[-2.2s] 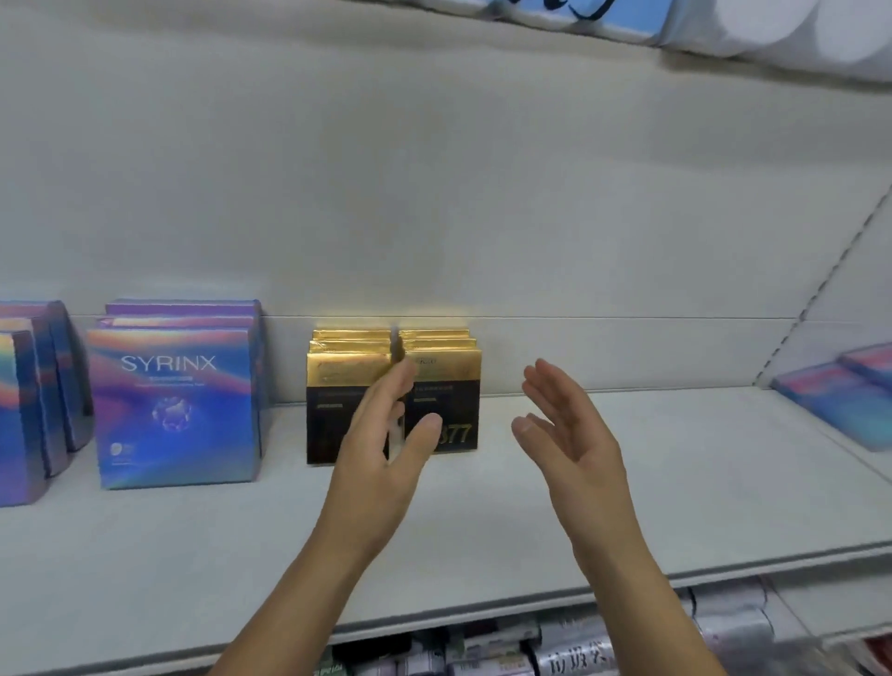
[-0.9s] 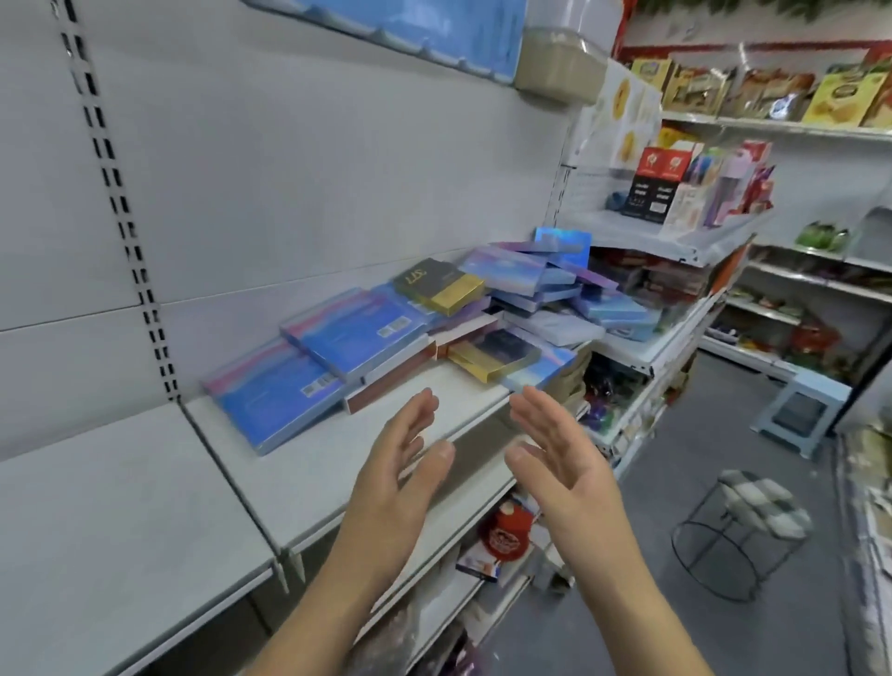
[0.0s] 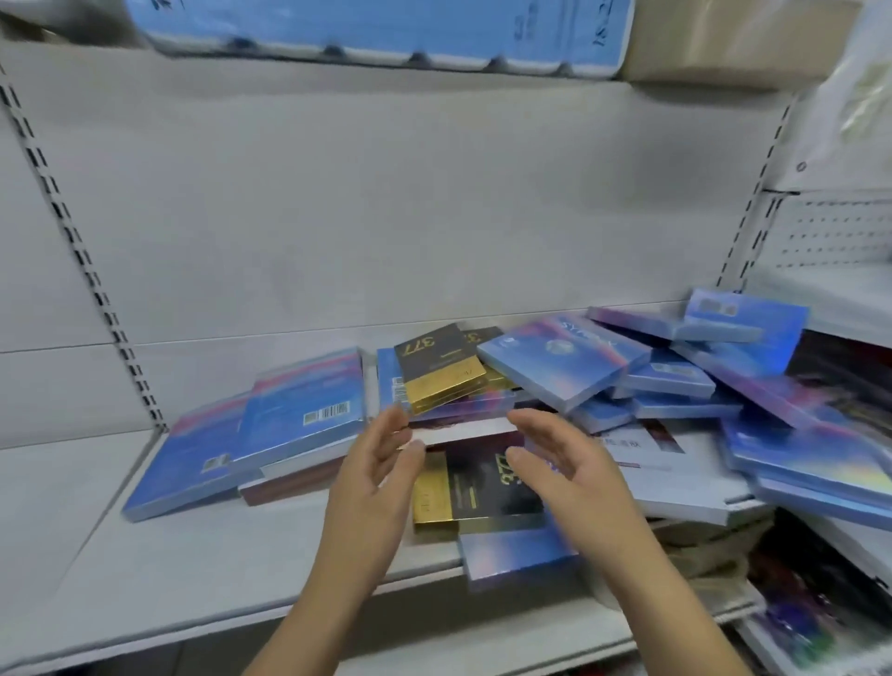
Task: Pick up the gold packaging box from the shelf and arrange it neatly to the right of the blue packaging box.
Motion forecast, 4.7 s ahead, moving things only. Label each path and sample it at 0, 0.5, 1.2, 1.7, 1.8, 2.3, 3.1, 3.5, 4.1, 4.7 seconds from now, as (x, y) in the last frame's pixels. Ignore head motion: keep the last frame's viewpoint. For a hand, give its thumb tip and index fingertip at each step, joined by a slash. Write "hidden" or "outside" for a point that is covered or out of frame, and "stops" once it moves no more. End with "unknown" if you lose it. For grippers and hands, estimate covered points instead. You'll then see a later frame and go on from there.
gold and black 377 box: (438, 367) (443, 372) (425, 370) (326, 349) (288, 388) outside outside outside outside outside
gold and black 377 box: (474, 485) (464, 491) (474, 507) (481, 428) (451, 431) (180, 563) outside outside outside outside
left hand: (419, 434)/(405, 395) (391, 367)/(457, 329) (408, 374)/(435, 332) (293, 321)/(305, 331) (249, 359)/(269, 365) outside unknown
right hand: (508, 447)/(506, 407) (481, 464)/(477, 416) (466, 494)/(485, 448) (500, 429)/(491, 413) (467, 439)/(469, 409) (194, 576)/(198, 530) outside outside outside outside

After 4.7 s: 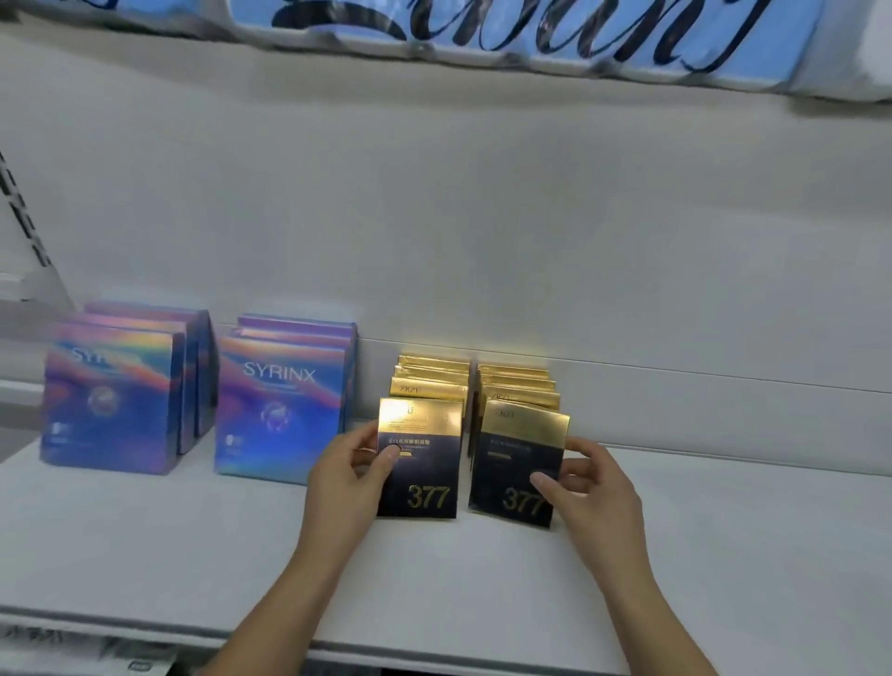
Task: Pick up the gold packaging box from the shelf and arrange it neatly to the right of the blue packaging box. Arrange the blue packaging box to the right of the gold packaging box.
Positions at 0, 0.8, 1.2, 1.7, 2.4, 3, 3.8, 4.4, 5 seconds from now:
left hand: (392, 447)/(380, 420) (398, 436)/(382, 402) (392, 428)/(373, 392) (495, 473)/(486, 391) unknown
right hand: (533, 470)/(560, 438) (534, 462)/(557, 429) (543, 455)/(571, 419) (609, 495)/(639, 423) unknown

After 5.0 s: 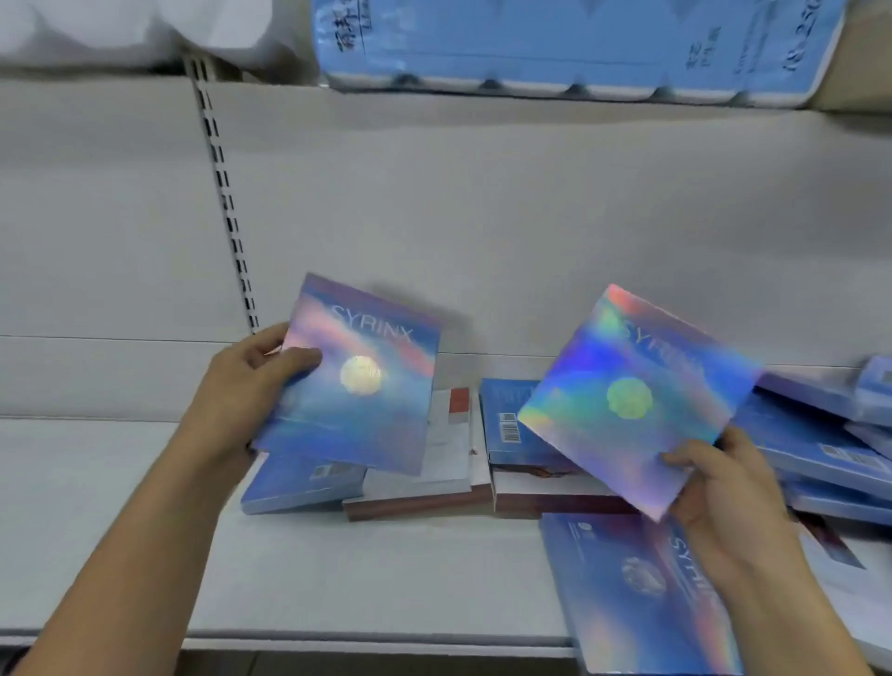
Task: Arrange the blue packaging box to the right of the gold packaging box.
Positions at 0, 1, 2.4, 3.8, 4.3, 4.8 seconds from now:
blue holographic SYRINX box: (354, 374) outside outside outside outside outside
blue holographic SYRINX box: (637, 400) (288, 493) outside outside outside outside
left hand: (324, 359)/(331, 334) outside outside outside outside outside
right hand: (660, 453)/(670, 410) (318, 507)/(315, 459) outside outside outside outside

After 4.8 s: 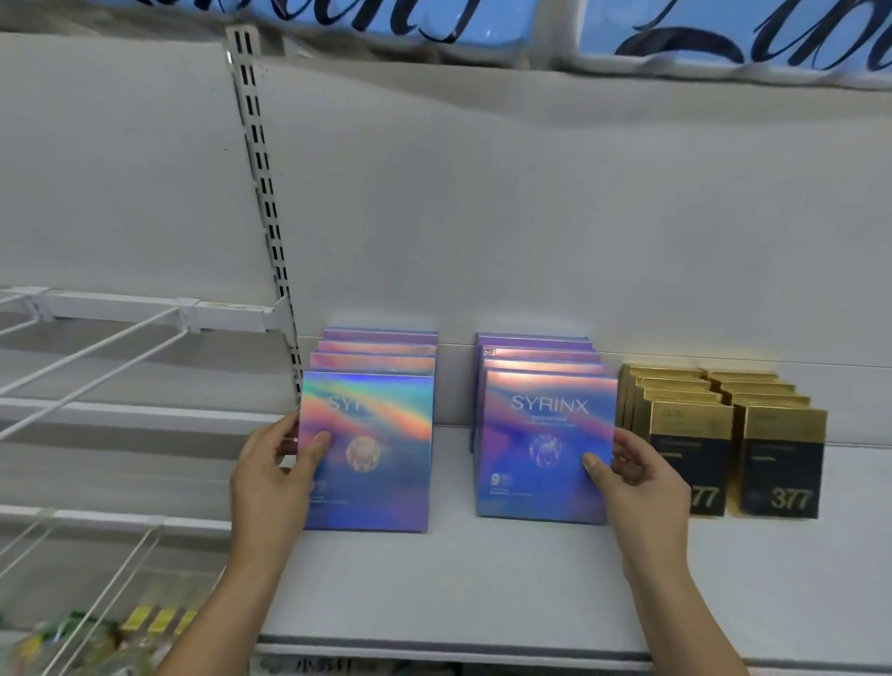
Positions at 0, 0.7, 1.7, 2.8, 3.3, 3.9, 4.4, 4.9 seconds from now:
blue holographic SYRINX box: (364, 452) (366, 448) (339, 464) hidden hidden hidden hidden hidden
blue holographic SYRINX box: (546, 447) (544, 446) (529, 460) hidden hidden hidden hidden hidden
left hand: (321, 438)/(313, 417) (318, 431)/(307, 413) (403, 491)/(405, 396) unknown
right hand: (589, 450)/(607, 429) (585, 450)/(606, 426) (579, 510)/(610, 421) unknown

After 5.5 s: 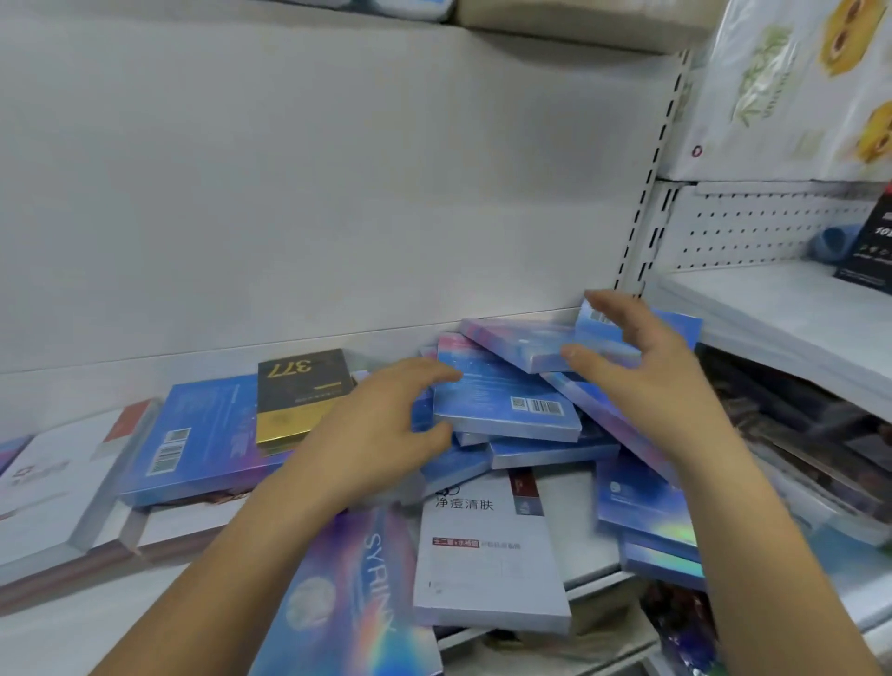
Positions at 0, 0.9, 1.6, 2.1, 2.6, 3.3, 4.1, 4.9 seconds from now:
blue holographic SYRINX box: (502, 390) (410, 341) (456, 393) (397, 336) (305, 354) (94, 474) hidden hidden
blue holographic SYRINX box: (541, 343) (559, 351) (579, 349) (581, 337) (582, 336) (396, 362) outside hidden
left hand: (449, 422)/(463, 371) (404, 294)/(376, 238) (470, 379)/(427, 326) (371, 317)/(365, 309) (259, 333)/(248, 323) outside/(7, 443) unknown
right hand: (570, 345)/(581, 297) (581, 342)/(582, 355) (606, 345)/(603, 349) (616, 346)/(610, 342) (622, 348)/(618, 333) (447, 391)/(441, 343) unknown

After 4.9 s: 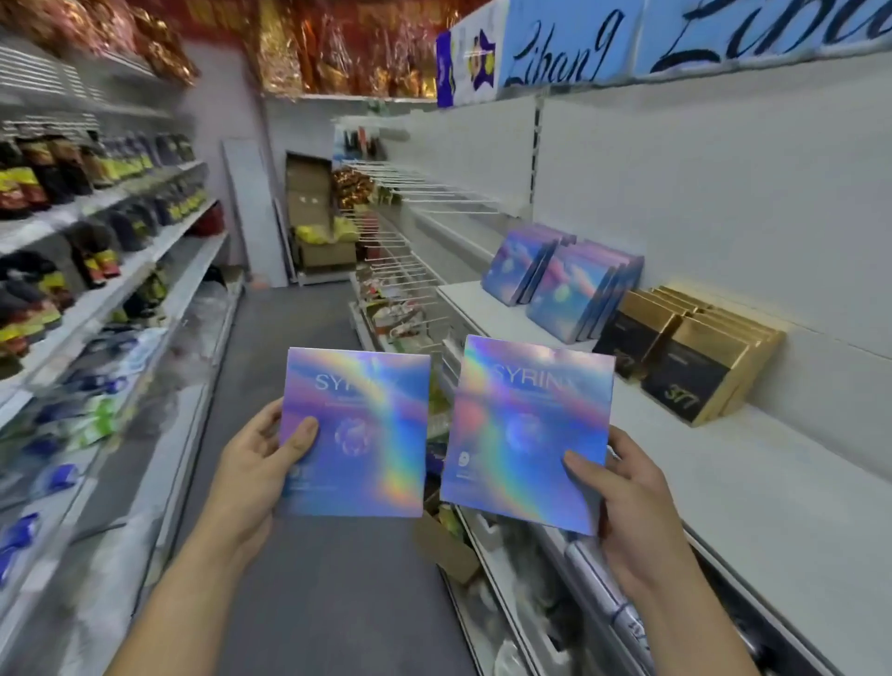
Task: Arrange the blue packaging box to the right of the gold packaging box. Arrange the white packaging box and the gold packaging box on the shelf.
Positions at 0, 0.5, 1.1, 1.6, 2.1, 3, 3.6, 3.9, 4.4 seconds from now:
blue holographic SYRINX box: (354, 432) (346, 328) (466, 268) (496, 269) (502, 271) (499, 270) (496, 268) (496, 268) hidden
blue holographic SYRINX box: (527, 432) (456, 334) (528, 292) (553, 305) (557, 302) (557, 301) (537, 284) (537, 284) hidden
left hand: (320, 429)/(317, 402) (324, 319)/(327, 310) (454, 259)/(460, 256) (484, 257)/(493, 258) (492, 263)/(496, 255) (492, 260)/(496, 253) (467, 240)/(495, 227) (477, 270)/(516, 259) (527, 479)/(611, 484)
right hand: (564, 459)/(568, 428) (459, 340)/(467, 326) (523, 289)/(545, 285) (552, 318)/(563, 299) (558, 306)/(582, 300) (557, 305)/(584, 303) (487, 251)/(517, 233) (481, 279)/(516, 260) (473, 585)/(569, 624)

